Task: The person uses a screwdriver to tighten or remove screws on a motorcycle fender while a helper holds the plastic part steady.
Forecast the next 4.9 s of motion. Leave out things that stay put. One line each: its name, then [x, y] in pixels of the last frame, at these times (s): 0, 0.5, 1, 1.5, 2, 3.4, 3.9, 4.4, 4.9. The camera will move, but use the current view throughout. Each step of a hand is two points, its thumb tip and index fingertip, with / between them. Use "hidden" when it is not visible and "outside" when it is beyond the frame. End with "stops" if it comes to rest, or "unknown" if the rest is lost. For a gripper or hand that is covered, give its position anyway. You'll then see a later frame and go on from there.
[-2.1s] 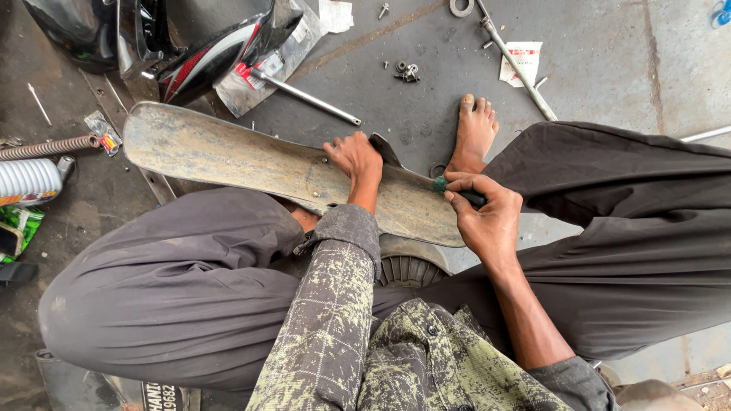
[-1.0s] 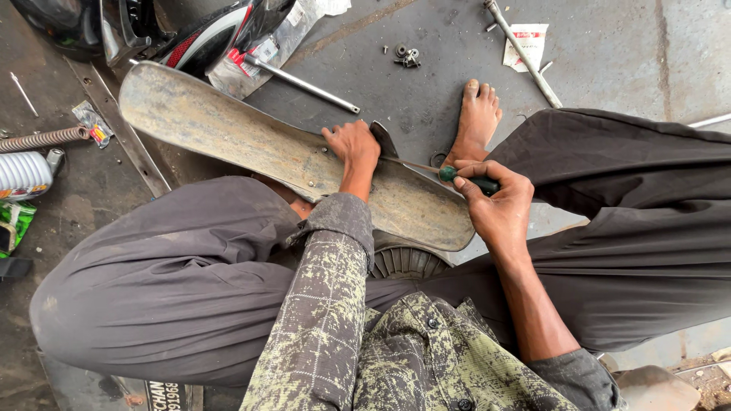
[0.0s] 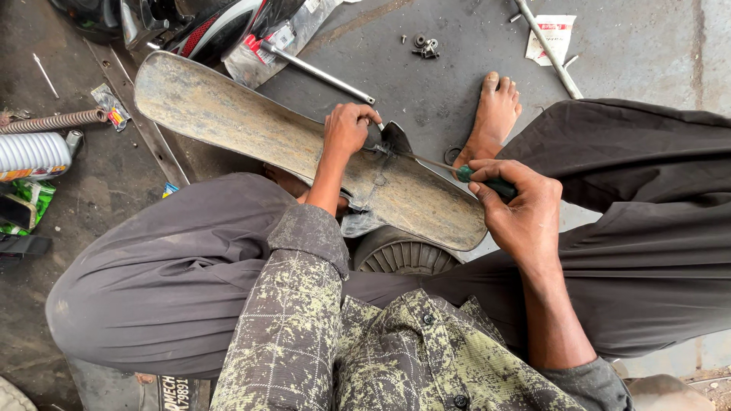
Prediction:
dusty motorcycle fender: [306, 148] [304, 146] [303, 146] [301, 146] [300, 140] [299, 142] [298, 141] stops
left hand: [368, 119]/[378, 119] [378, 131]/[381, 121] [373, 128]/[381, 122] [380, 125]/[382, 124] [390, 140]/[379, 123] [381, 139]/[380, 134] [391, 147]/[382, 130] [383, 138]/[386, 134] [396, 143]/[381, 129]

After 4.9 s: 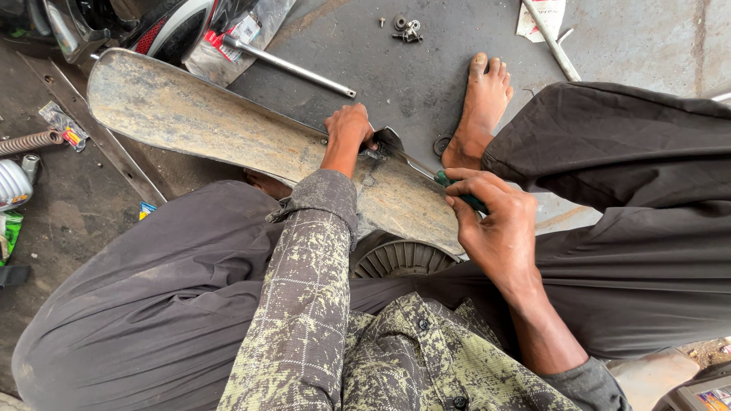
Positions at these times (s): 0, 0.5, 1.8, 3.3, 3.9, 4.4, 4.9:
dusty motorcycle fender: [276, 145] [276, 143] [279, 144] [272, 168] [278, 177] [287, 177] [292, 175]
green-handled screwdriver: [443, 178] [447, 180] [452, 172] [420, 184] [389, 175] [363, 166] [354, 165]
left hand: [378, 145]/[362, 131] [376, 146]/[363, 133] [367, 140]/[364, 130] [353, 139]/[366, 119] [337, 139]/[342, 111] [332, 130]/[335, 105] [331, 123]/[325, 102]
right hand: [451, 195]/[451, 186] [457, 197]/[455, 191] [463, 179]/[464, 170] [418, 214]/[425, 190] [401, 196]/[408, 169] [397, 213]/[367, 156] [402, 206]/[373, 162]

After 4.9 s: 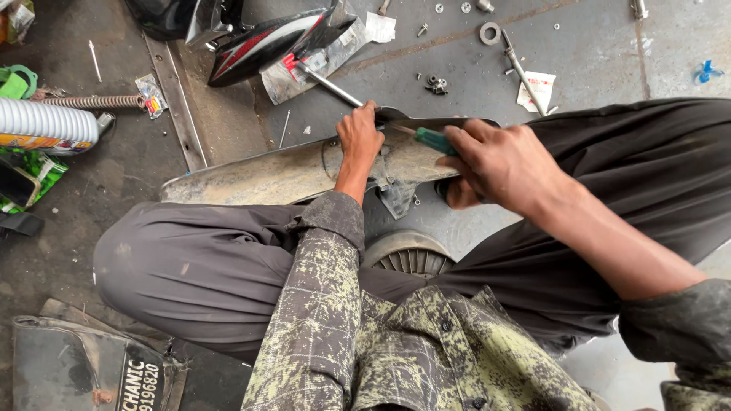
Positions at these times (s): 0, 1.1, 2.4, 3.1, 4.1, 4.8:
green-handled screwdriver: [423, 135] [431, 130] [456, 134] [441, 134] [450, 127] [453, 147]
right hand: [457, 180]/[441, 134] [448, 188]/[455, 118] [473, 148]/[505, 148] [469, 138]/[463, 110] [472, 143]/[460, 112] [464, 166]/[465, 149]

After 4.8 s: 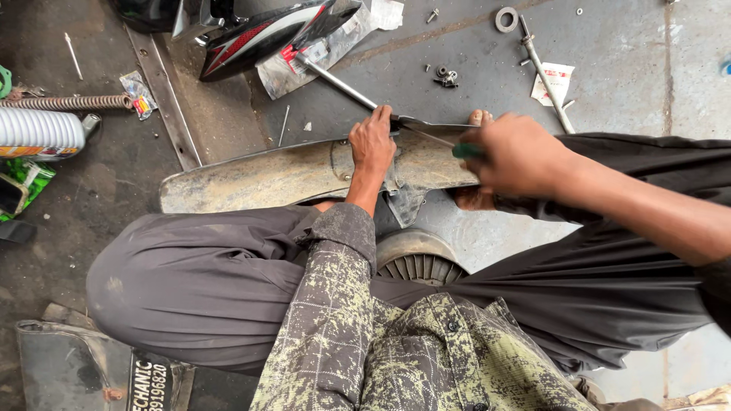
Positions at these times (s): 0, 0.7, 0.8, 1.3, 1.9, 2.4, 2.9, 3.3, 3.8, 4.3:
dusty motorcycle fender: [329, 168] [331, 169] [332, 167] [335, 165] [330, 158] [340, 152] [336, 143] [328, 137] [332, 150] [337, 147]
green-handled screwdriver: [460, 150] [456, 136] [474, 131] [593, 45] [438, 46] [444, 48] [438, 57] [457, 36] [440, 117] [492, 80]
small metal screw: [427, 67] [427, 67] [427, 67] [427, 67] hidden hidden hidden hidden [407, 135] [386, 185]
left hand: [379, 133]/[384, 117] [376, 131]/[382, 114] [376, 133]/[382, 115] [385, 138]/[387, 108] [384, 126]/[394, 95] [379, 117]/[390, 78] [383, 127]/[377, 81] [378, 132]/[379, 109] [408, 144]/[409, 122] [389, 183]/[387, 176]
right hand: [471, 170]/[473, 152] [460, 147]/[469, 140] [471, 127]/[475, 126] [587, 82]/[584, 68] [431, 57]/[441, 51] [436, 64]/[445, 54] [442, 68]/[442, 60] [443, 46]/[455, 44] [409, 123]/[425, 126] [460, 94]/[471, 95]

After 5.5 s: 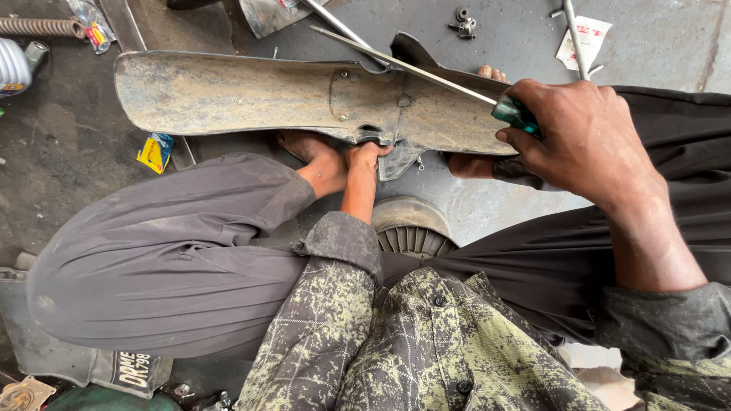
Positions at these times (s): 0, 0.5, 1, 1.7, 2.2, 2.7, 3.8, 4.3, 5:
dusty motorcycle fender: [326, 97] [325, 101] [328, 94] [333, 97] [334, 97] [335, 92] [334, 97] [357, 82] [359, 78]
green-handled screwdriver: [503, 107] [506, 107] [501, 98] [498, 96] [499, 95] [498, 94] [495, 97] [500, 95] [575, 114]
left hand: [390, 146]/[379, 137] [385, 142]/[371, 141] [387, 139]/[368, 141] [384, 141]/[371, 135] [372, 137]/[363, 132] [389, 138]/[366, 128] [386, 140]/[379, 133] [407, 120]/[400, 115] [405, 113]/[406, 106]
right hand: [504, 130]/[523, 117] [506, 130]/[522, 109] [504, 122]/[511, 93] [500, 122]/[514, 95] [499, 120]/[513, 91] [498, 120]/[513, 91] [495, 122]/[509, 91] [502, 118]/[515, 92] [598, 120]/[617, 92]

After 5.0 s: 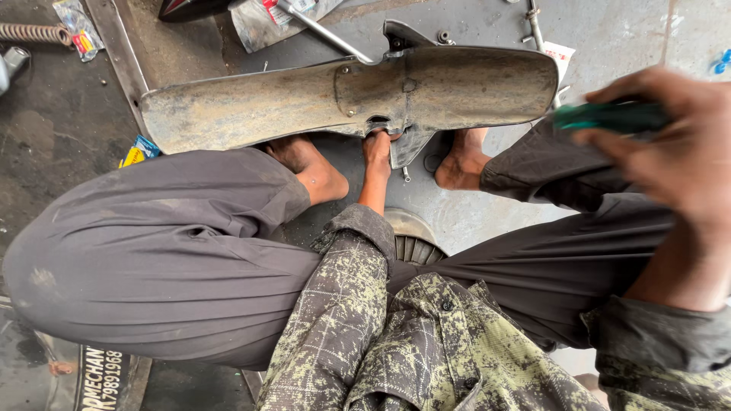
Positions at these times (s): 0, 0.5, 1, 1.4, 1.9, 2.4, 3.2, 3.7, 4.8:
green-handled screwdriver: [569, 118] [474, 141] [453, 144] [449, 147] [431, 154] [427, 158] [430, 161] [426, 158] [417, 165]
left hand: [395, 131]/[395, 124] [387, 128]/[390, 120] [392, 128]/[393, 119] [388, 130]/[390, 119] [395, 131]/[393, 122] [384, 128]/[388, 117] [388, 128]/[390, 116] [384, 125]/[388, 114] [377, 125]/[378, 119]
right hand: [589, 122]/[605, 98] [489, 153]/[494, 142] [462, 163]/[465, 142] [454, 171]/[459, 145] [441, 183]/[444, 169] [429, 188]/[429, 153] [431, 189]/[433, 171] [431, 189]/[434, 164] [414, 188]/[411, 162]

